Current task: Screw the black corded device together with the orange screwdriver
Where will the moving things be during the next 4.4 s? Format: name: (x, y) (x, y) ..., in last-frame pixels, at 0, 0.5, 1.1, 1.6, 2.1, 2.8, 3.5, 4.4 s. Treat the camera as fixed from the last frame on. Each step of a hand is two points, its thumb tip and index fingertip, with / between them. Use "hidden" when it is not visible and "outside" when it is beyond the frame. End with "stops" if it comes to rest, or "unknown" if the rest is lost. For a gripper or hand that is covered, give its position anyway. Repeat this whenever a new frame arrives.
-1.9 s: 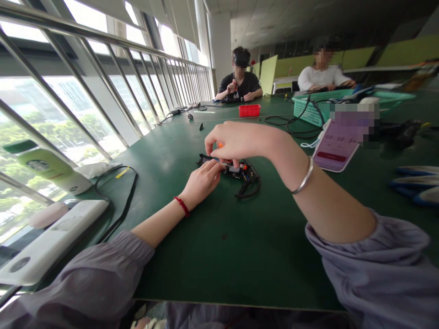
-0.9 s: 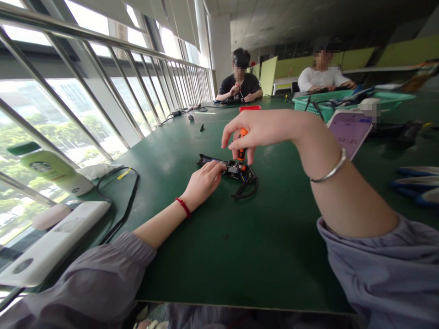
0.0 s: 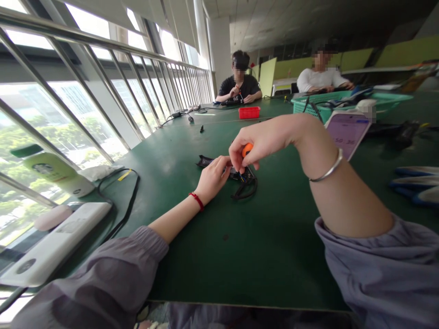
orange screwdriver: (246, 154) (245, 150) (246, 150) (245, 150) (251, 150) (269, 137) (248, 144) (244, 147)
left hand: (230, 168)/(233, 164) (229, 166)/(231, 164) (229, 166)/(232, 162) (229, 166)/(232, 162) (230, 170)/(233, 168) (236, 173)/(241, 171) (230, 173)/(228, 163) (233, 175)/(228, 166)
right hand: (246, 167)/(241, 173) (244, 165)/(237, 170) (245, 163)/(236, 169) (242, 164)/(237, 170) (249, 164)/(243, 171) (260, 143)/(256, 151) (242, 158)/(232, 161) (237, 161)/(228, 162)

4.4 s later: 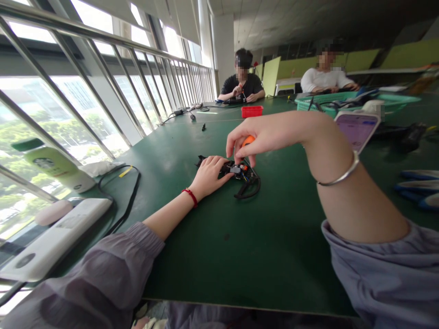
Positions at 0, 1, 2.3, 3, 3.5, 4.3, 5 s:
orange screwdriver: (246, 145) (237, 138) (248, 142) (248, 141) (245, 139) (248, 139) (245, 145)
right hand: (239, 159)/(230, 161) (234, 149)/(231, 141) (241, 146)/(243, 150) (243, 149)/(240, 143) (238, 147)/(238, 142) (241, 148)/(235, 139) (233, 140)/(239, 144)

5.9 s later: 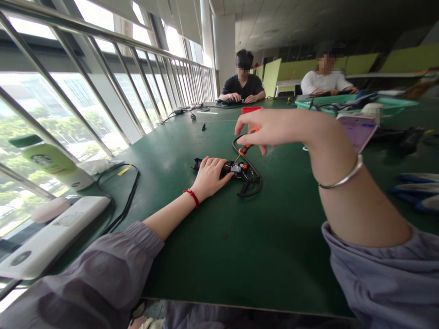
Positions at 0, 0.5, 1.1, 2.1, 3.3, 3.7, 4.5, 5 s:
orange screwdriver: (249, 142) (249, 142) (238, 140) (279, 172) (279, 180) (277, 173) (276, 165) (278, 170)
right hand: (240, 145)/(240, 141) (241, 152)/(237, 145) (216, 144)/(238, 154) (273, 171)/(274, 166) (267, 175)/(273, 159) (268, 174)/(276, 153) stops

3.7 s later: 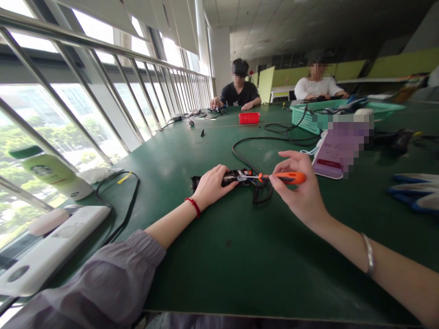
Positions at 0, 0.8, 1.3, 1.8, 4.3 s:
orange screwdriver: (279, 177) (278, 170) (280, 174) (289, 178) (286, 172)
right hand: (271, 178)/(278, 158) (273, 175)/(278, 157) (273, 178)/(279, 157) (282, 173)/(279, 180) (273, 168)/(277, 162)

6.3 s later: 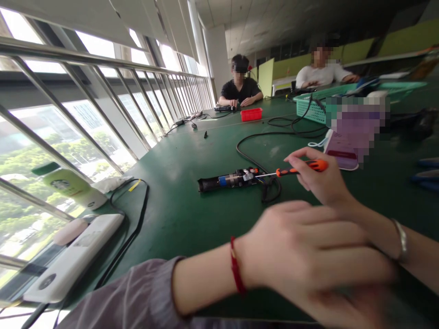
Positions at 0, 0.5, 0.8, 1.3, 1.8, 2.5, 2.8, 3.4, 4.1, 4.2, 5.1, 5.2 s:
orange screwdriver: (298, 169) (298, 170) (297, 172) (297, 172) (298, 163) (296, 170) (296, 174) (269, 199) (269, 201) (268, 201) (280, 169) (278, 171)
black corded device: (228, 181) (230, 179) (230, 180) (229, 180) (230, 180) (229, 180) (229, 180) (188, 171) (168, 171) (168, 171) (238, 178) (242, 180)
right hand: (287, 160)/(289, 159) (287, 164)/(290, 163) (284, 167)/(294, 152) (284, 168)/(290, 157) (292, 158)/(303, 145) (290, 162)/(290, 158) (286, 167)/(285, 161) (262, 214)/(252, 199) (265, 214)/(253, 201) (266, 215)/(253, 201) (273, 183)/(266, 166) (273, 185)/(266, 168)

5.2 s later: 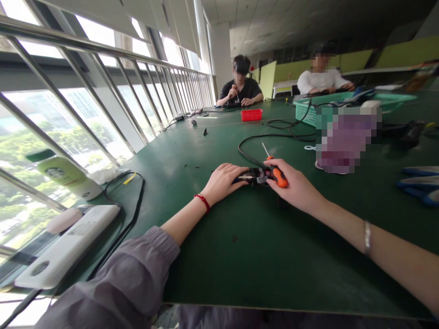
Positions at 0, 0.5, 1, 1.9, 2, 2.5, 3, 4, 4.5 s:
orange screwdriver: (275, 170) (275, 173) (276, 176) (280, 173) (277, 175) (274, 176) (271, 180) (263, 182) (263, 182)
black corded device: (240, 176) (242, 177) (242, 178) (251, 170) (250, 170) (248, 171) (245, 174) (239, 176) (239, 176)
small black screw: (198, 167) (198, 167) (197, 169) (250, 202) (250, 202) hidden hidden hidden hidden
left hand: (247, 181)/(247, 170) (180, 171)/(187, 160) (191, 172)/(198, 170) (241, 191)/(245, 190) (242, 192)/(248, 190) (242, 201)/(251, 199) (234, 192)/(241, 194) (237, 175)/(241, 174) (238, 176)/(241, 176)
right hand: (269, 183)/(264, 166) (271, 186)/(265, 171) (269, 188)/(267, 174) (270, 182)/(271, 173) (270, 183)/(268, 174) (269, 185)/(265, 177) (267, 189)/(261, 179) (261, 191)/(252, 179) (262, 193)/(251, 180)

